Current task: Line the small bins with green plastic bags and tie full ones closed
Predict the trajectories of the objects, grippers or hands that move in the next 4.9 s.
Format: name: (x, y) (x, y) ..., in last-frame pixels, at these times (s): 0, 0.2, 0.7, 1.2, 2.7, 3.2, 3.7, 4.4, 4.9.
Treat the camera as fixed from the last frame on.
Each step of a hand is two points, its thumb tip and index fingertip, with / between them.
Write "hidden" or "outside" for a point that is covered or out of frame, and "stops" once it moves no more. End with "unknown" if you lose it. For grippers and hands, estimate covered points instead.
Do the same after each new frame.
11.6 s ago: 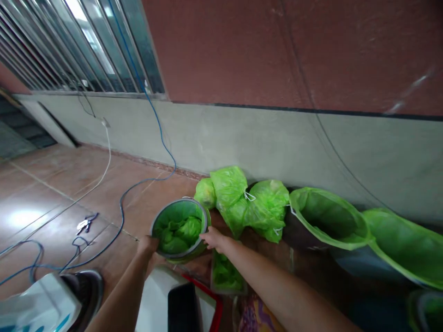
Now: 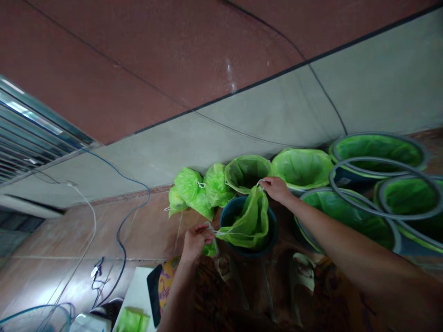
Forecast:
green drawstring plastic bag: (249, 224) (246, 224) (240, 230) (244, 223) stops
left hand: (214, 230)/(209, 227) (206, 213)/(203, 208) (229, 185)/(228, 181) (240, 200)/(244, 205) (236, 199)/(242, 195) (235, 199)/(241, 200) (233, 199)/(239, 199) (242, 205)/(246, 209) (234, 206)/(236, 210)
right hand: (260, 182)/(259, 186) (251, 174)/(248, 177) (224, 206)/(230, 210) (242, 174)/(244, 175) (237, 202)/(236, 204) (242, 195)/(241, 198) (249, 188)/(250, 195) (242, 200)/(242, 195) (250, 197)/(250, 189)

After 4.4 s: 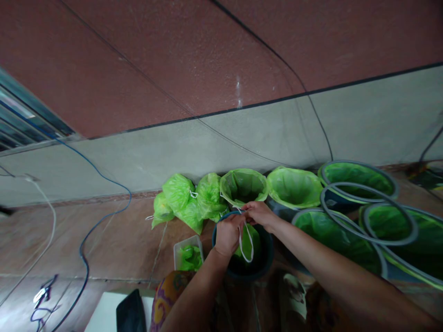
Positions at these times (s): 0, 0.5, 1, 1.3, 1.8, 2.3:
left hand: (243, 222)/(247, 226) (232, 221)/(235, 226) (242, 219)/(241, 219) (242, 218)/(242, 223) (240, 215)/(239, 222) (239, 222)/(236, 220)
right hand: (242, 215)/(242, 210) (250, 213)/(250, 204) (239, 213)/(238, 208) (243, 213)/(236, 198) (242, 218)/(238, 219) (240, 223)/(241, 225)

